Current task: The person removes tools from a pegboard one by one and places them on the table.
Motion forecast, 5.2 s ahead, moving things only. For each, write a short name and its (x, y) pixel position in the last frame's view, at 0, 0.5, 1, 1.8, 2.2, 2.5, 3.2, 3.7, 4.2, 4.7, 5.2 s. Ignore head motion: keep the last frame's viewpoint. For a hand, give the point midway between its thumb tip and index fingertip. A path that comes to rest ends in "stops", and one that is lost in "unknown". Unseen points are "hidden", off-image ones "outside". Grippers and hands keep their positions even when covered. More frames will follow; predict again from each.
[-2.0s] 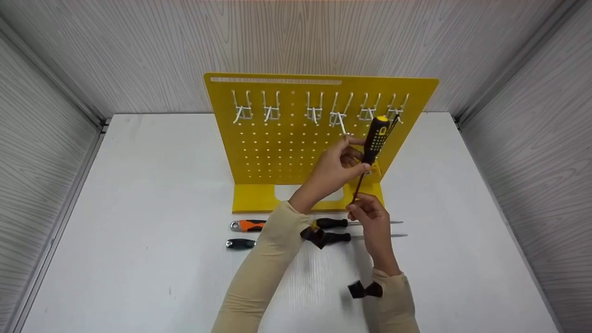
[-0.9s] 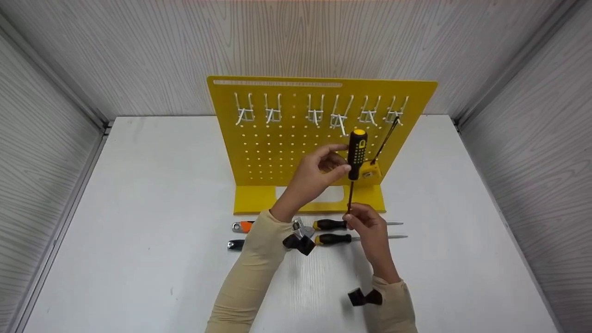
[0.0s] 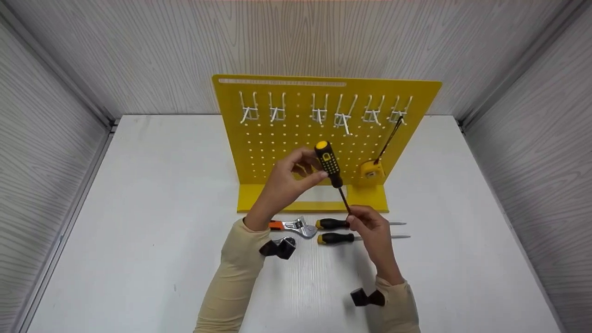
black screwdriver with yellow-dotted handle: (336, 179) (310, 187) (297, 197) (274, 222) (269, 231) (267, 238) (266, 251) (265, 256) stops
left hand: (319, 163) (286, 173) (267, 185) (244, 214) (237, 224) (233, 232) (233, 247) stops
right hand: (343, 209) (340, 206) (334, 207) (315, 222) (310, 231) (307, 237) (304, 250) stops

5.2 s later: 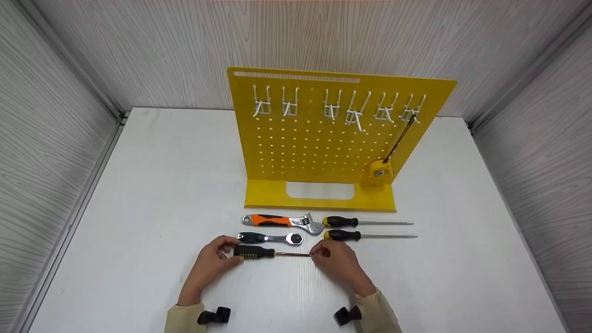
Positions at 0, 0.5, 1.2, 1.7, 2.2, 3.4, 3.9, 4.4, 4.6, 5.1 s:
left hand: (238, 246) (237, 246) (230, 238) (238, 228) (267, 218) (328, 187) (344, 177) (341, 178) (343, 176) (357, 171)
right hand: (310, 251) (310, 251) (318, 242) (355, 219) (378, 210) (380, 182) (383, 167) (376, 162) stops

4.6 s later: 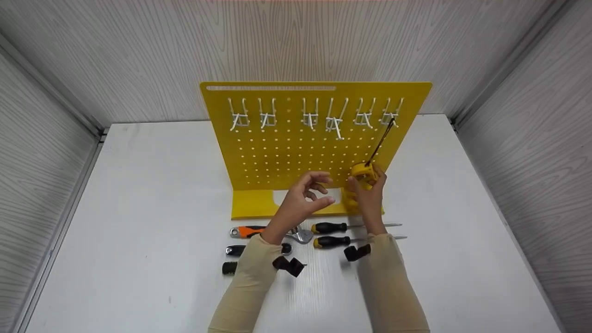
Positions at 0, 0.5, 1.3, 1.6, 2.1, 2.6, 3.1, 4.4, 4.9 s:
yellow tape measure with black strap: (364, 173) (362, 173) (367, 184) (367, 192) (369, 200) (370, 205) (372, 208) (377, 212) (382, 215)
left hand: (328, 183) (341, 177) (358, 166) (358, 161) (367, 157) (377, 158) (383, 156) (391, 164) (377, 168)
right hand: (359, 166) (358, 165) (363, 176) (363, 184) (365, 192) (366, 198) (367, 200) (373, 204) (379, 206)

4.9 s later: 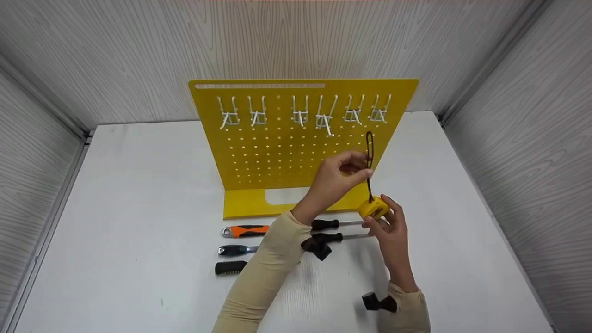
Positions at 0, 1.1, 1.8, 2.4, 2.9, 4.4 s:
yellow tape measure with black strap: (374, 209) (382, 216) (388, 227) (390, 231) (390, 239) (387, 250)
left hand: (367, 163) (341, 183) (332, 206) (330, 222) (327, 234) (323, 251)
right hand: (370, 201) (379, 210) (384, 220) (386, 226) (386, 233) (383, 243)

